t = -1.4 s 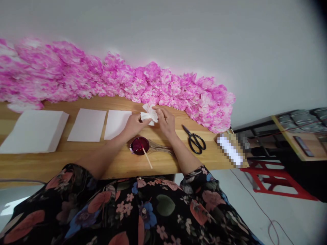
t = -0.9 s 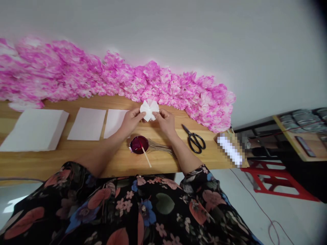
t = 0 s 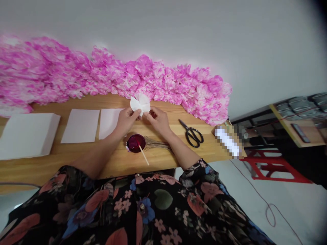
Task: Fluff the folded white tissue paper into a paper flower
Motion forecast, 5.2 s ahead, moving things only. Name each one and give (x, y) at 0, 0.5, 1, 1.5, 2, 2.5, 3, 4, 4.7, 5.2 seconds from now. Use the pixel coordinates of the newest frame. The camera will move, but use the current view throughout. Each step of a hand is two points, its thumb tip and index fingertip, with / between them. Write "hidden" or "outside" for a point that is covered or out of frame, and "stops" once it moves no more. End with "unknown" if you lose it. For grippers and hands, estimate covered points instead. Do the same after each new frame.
white tissue paper flower: (140, 105) (140, 104) (138, 105) (139, 105) (142, 106) (144, 107) (143, 110) (147, 112) stops
left hand: (141, 110)/(140, 115) (139, 109)/(139, 115) (136, 109)/(138, 114) (137, 109)/(139, 114) (139, 110)/(139, 115) (141, 111)/(140, 117) (144, 116)/(141, 122) (145, 107)/(143, 117) (143, 112)/(142, 108) (140, 112)/(143, 110)
right hand: (143, 112)/(144, 115) (147, 110)/(144, 112) (160, 112)/(158, 107) (185, 133)/(186, 128) (169, 163)/(159, 148) unknown

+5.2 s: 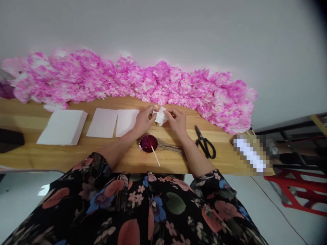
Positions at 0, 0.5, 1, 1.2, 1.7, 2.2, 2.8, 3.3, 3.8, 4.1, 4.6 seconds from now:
left hand: (155, 115)/(157, 112) (154, 117)/(160, 118) (152, 115)/(160, 116) (152, 115)/(160, 115) (152, 114)/(158, 115) (153, 115)/(160, 116) (155, 116)/(161, 116) (159, 117)/(160, 117) stops
right hand: (164, 111)/(163, 112) (163, 112)/(164, 115) (163, 110)/(161, 111) (164, 110)/(160, 111) (170, 115)/(165, 120) unknown

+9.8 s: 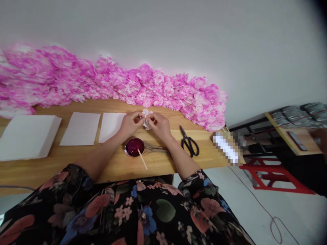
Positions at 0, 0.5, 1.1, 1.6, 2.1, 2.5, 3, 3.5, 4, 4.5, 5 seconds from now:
right hand: (147, 119)/(145, 120) (148, 118)/(146, 120) (153, 114)/(147, 111) (154, 140)/(156, 142) (148, 120)/(147, 119) (151, 118)/(147, 117) (149, 117)/(149, 121) (148, 119)/(145, 118) (148, 119)/(145, 120) (148, 120)/(145, 120) (150, 116)/(148, 118)

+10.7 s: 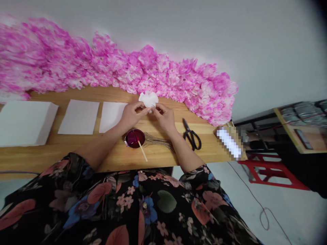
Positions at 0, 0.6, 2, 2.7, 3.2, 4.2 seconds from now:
white tissue paper flower: (149, 100) (147, 101) (147, 101) (146, 102) (148, 103) (149, 107)
right hand: (150, 107)/(148, 106) (156, 101)/(154, 103) (164, 113)/(165, 127) (153, 106)/(152, 108) (151, 108)/(154, 112) (147, 111)/(149, 114)

